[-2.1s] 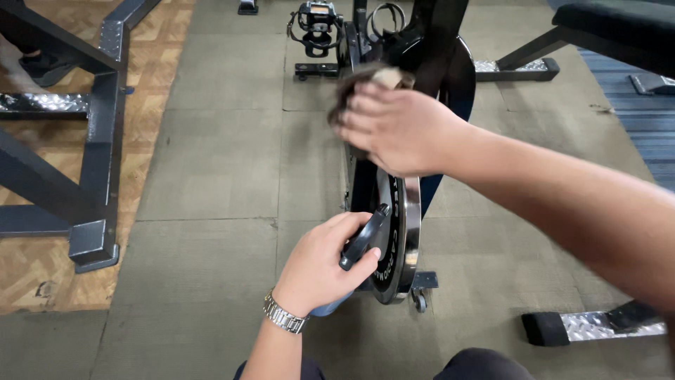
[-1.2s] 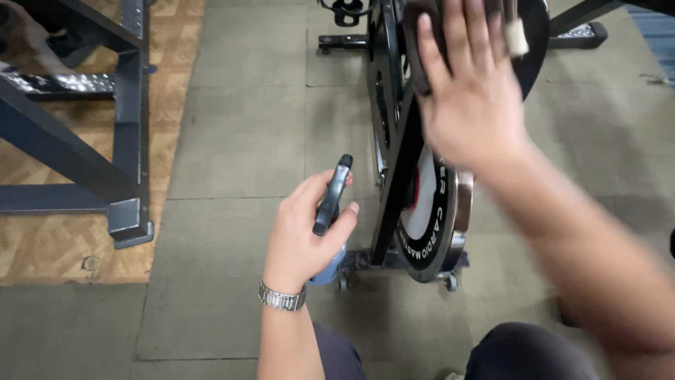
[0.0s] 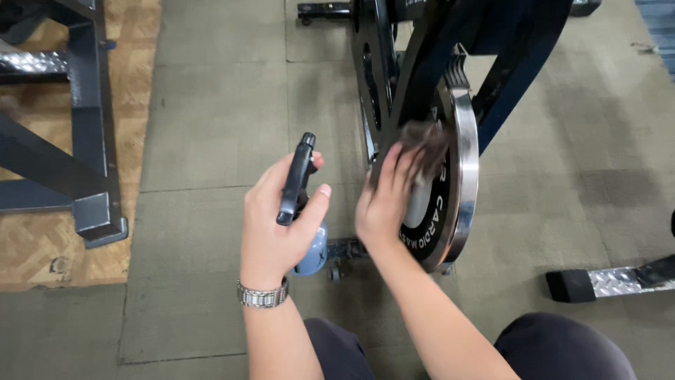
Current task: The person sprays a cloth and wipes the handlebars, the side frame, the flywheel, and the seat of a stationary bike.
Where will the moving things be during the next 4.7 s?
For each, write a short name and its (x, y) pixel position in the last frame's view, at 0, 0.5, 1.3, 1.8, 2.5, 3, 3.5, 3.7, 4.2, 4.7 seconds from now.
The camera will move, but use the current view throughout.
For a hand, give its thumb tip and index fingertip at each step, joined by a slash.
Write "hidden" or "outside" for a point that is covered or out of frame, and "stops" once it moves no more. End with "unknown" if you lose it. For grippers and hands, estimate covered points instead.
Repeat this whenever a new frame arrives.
blue spray bottle with black trigger head: (303, 209) (310, 213) (310, 211) (316, 218) (326, 240) (319, 231) (321, 229) (323, 234) (317, 235) (322, 229)
brown cleaning cloth: (418, 151) (426, 110) (384, 219) (387, 211) (368, 164) (482, 125) (460, 184) (460, 119) (472, 220) (450, 265)
left hand: (326, 194)/(319, 166) (334, 197)/(327, 168) (331, 193)/(327, 167) (339, 205)/(340, 181) (358, 238)/(361, 204) (350, 228)/(352, 202) (349, 225)/(353, 200) (352, 230)/(354, 203) (346, 231)/(348, 204) (351, 224)/(352, 202)
right hand: (373, 173)/(397, 144) (373, 147)/(397, 112) (361, 248)/(368, 221) (355, 225)/(377, 202) (392, 164)/(382, 152) (522, 141)/(515, 105) (454, 250)/(435, 212) (459, 178)/(438, 146) (474, 237)/(431, 230) (482, 293)/(464, 291)

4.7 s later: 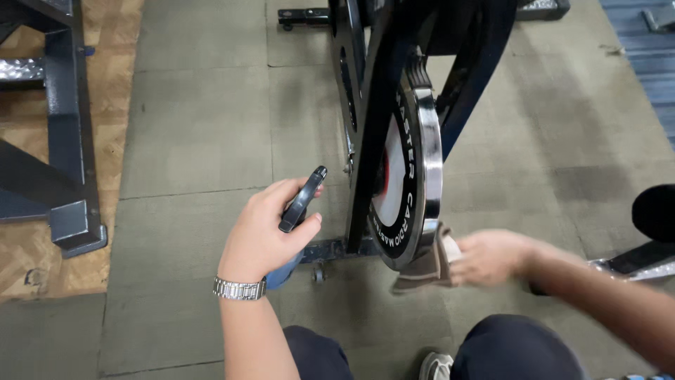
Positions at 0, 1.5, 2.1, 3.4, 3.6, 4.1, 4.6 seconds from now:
blue spray bottle with black trigger head: (292, 227) (313, 231) (349, 240) (415, 250) (415, 253) (417, 250) (407, 246)
brown cleaning cloth: (427, 262) (418, 170) (415, 149) (543, 109) (462, 128) (437, 169) (453, 137)
left hand: (321, 221)/(322, 200) (337, 229)/(342, 207) (376, 239)/(380, 217) (435, 246)/(437, 221) (433, 250)/(436, 225) (437, 247)/(440, 221) (433, 240)/(436, 222)
right hand: (458, 287)/(441, 286) (438, 219)/(414, 195) (440, 193)/(413, 172) (577, 119)/(546, 99) (456, 159)/(475, 125) (444, 162)/(412, 166) (454, 150)/(440, 135)

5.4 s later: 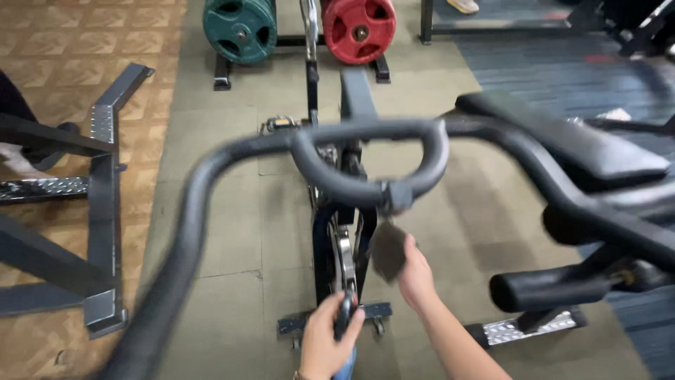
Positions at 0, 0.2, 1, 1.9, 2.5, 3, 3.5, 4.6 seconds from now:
blue spray bottle with black trigger head: (344, 336) outside hidden outside outside outside outside outside
brown cleaning cloth: (388, 250) (409, 322) outside outside outside outside outside outside
left hand: (359, 318)/(355, 307) outside/(369, 372) unknown
right hand: (412, 245)/(399, 244) (439, 311)/(411, 307) outside outside outside outside outside outside

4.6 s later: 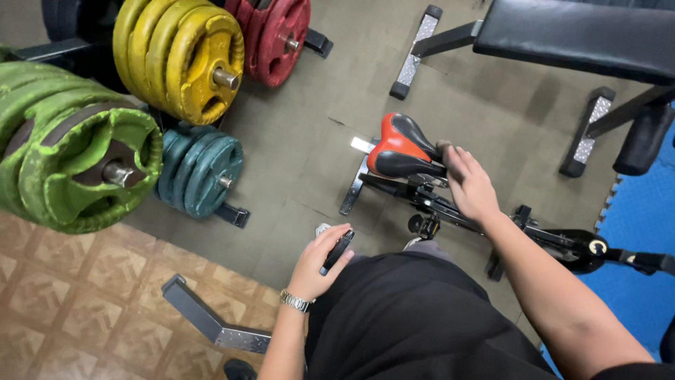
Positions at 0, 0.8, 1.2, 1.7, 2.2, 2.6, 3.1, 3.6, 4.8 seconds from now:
blue spray bottle with black trigger head: (336, 252) (322, 262) (365, 257) (470, 273) (543, 277) (517, 261) (477, 270) (440, 254) (428, 241)
brown cleaning cloth: (446, 154) (416, 135) (455, 173) (529, 233) (594, 221) (519, 222) (479, 189) (449, 181) (549, 238)
left hand: (352, 259)/(354, 235) (337, 268)/(336, 252) (381, 266)/(383, 254) (486, 278)/(485, 261) (564, 285)/(555, 268) (536, 262)/(523, 252) (491, 270)/(485, 261) (456, 258)/(453, 247) (440, 245)/(440, 237)
right hand: (445, 179)/(442, 155) (414, 147)/(415, 128) (444, 204)/(439, 178) (549, 226)/(526, 216) (627, 207)/(602, 204) (555, 222)/(519, 214) (477, 188)/(470, 194) (457, 181)/(447, 183) (552, 247)/(555, 243)

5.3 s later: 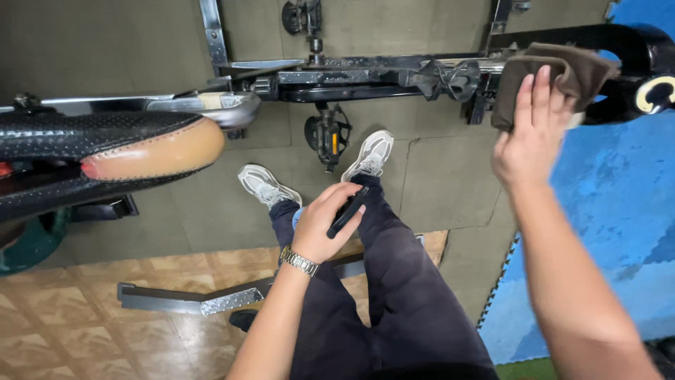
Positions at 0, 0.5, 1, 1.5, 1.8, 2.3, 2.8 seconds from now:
blue spray bottle with black trigger head: (340, 214) (333, 195) (338, 181) (349, 180) (358, 194) (348, 191) (324, 188)
brown cleaning cloth: (551, 82) (438, 91) (488, 68) (514, 110) (408, 161) (432, 137) (376, 100)
left hand: (362, 214)/(363, 196) (356, 200)/(359, 177) (362, 183)/(365, 163) (374, 180)/(377, 161) (390, 197)/(386, 181) (376, 195)/(370, 178) (347, 185)/(346, 169)
right hand: (513, 133)/(529, 81) (445, 136)/(422, 110) (470, 120)/(469, 87) (520, 133)/(525, 111) (429, 156)/(408, 150) (455, 133)/(447, 132) (359, 116)/(368, 109)

